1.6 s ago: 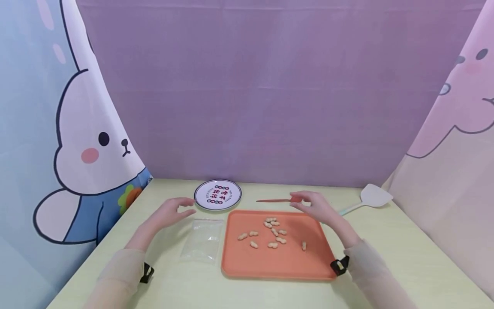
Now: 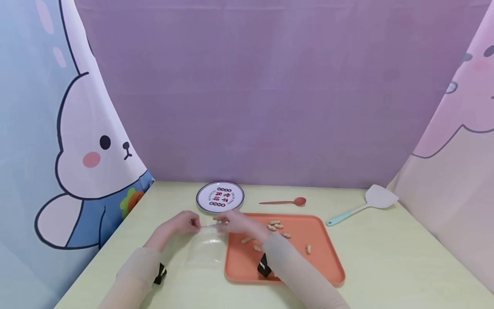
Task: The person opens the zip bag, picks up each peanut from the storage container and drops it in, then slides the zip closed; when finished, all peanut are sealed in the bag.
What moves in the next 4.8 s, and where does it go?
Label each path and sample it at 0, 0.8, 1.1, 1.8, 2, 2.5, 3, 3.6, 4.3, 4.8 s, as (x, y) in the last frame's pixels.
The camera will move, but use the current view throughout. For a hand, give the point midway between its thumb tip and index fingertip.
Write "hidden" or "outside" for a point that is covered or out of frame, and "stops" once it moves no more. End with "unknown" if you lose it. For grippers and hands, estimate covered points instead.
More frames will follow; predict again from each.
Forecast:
clear zip bag: (207, 245) (199, 234) (202, 235) (206, 234) (206, 234) (212, 225) (212, 220) stops
left hand: (196, 232) (200, 208) (202, 209) (212, 216) (211, 216) (208, 218) (212, 211) (206, 212) (218, 212) (220, 217)
right hand: (214, 225) (217, 217) (217, 218) (217, 216) (218, 215) (228, 210) (225, 209) (228, 212) (225, 215) (225, 218)

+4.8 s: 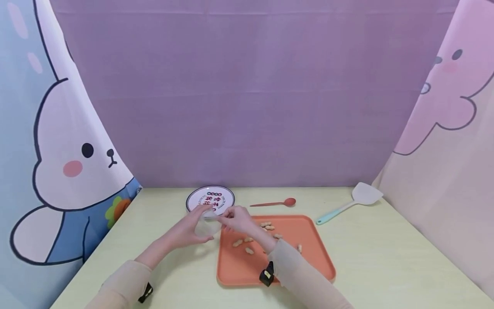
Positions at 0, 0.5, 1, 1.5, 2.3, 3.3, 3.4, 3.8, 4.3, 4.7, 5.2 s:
peanut in shell: (299, 249) (299, 249) (299, 249) (299, 249) (300, 249) (298, 249) (298, 247) (288, 232) (254, 220) (229, 220) hidden
right hand: (216, 222) (218, 221) (247, 216) (279, 224) (297, 248) (299, 249) (298, 248) (288, 235) (253, 223) (229, 222) (218, 224)

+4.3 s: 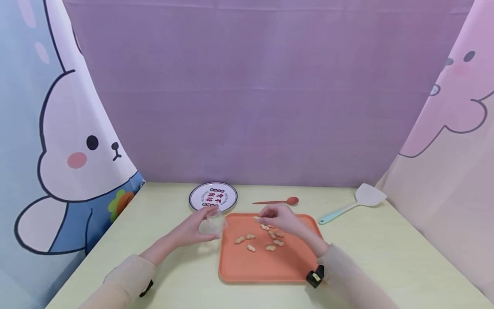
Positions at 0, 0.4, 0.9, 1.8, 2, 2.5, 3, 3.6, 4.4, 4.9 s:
peanut in shell: (257, 218) (232, 217) hidden hidden hidden hidden hidden hidden hidden hidden
peanut in shell: (268, 222) (268, 222) (268, 222) (268, 222) (268, 222) (268, 222) (268, 221) (274, 221) (274, 220) (264, 210)
right hand: (256, 221) (232, 219) (221, 221) unknown

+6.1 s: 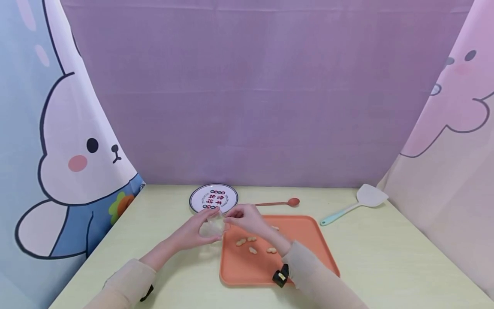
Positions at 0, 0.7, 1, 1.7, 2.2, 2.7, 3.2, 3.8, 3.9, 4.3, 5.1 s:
peanut in shell: (281, 236) (281, 236) (281, 236) (281, 236) (281, 236) (288, 238) (288, 242) (284, 230) (279, 227) (255, 218) (225, 223)
right hand: (223, 220) (247, 217) (261, 219) (280, 229) (282, 237) (288, 239) (286, 242) (283, 230) (279, 228) (254, 222) (225, 223)

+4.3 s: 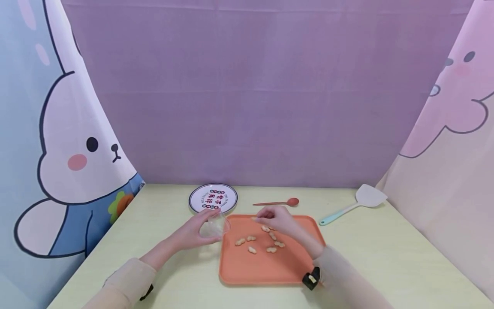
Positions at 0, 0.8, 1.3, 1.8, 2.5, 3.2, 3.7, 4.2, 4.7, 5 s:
peanut in shell: (255, 218) (224, 222) hidden hidden hidden hidden hidden hidden hidden hidden
peanut in shell: (279, 245) (279, 245) (279, 245) (279, 245) (279, 245) (279, 245) (281, 249) (282, 250) (276, 236) (264, 228)
right hand: (253, 221) (225, 222) (232, 222) (258, 227) (277, 239) (279, 245) (281, 246) (283, 249) (277, 237) (264, 231)

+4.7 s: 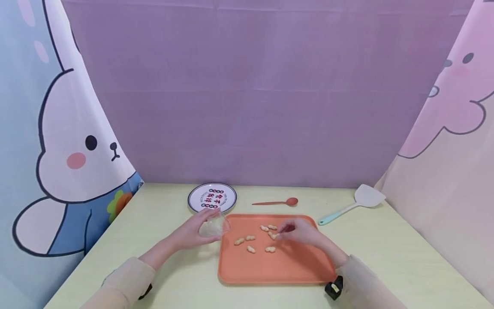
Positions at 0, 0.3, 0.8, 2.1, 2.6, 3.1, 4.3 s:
peanut in shell: (275, 235) (263, 228) (235, 223) hidden hidden hidden hidden
right hand: (276, 237) (263, 230) (235, 225) (226, 223) (247, 226) (264, 236) (271, 247)

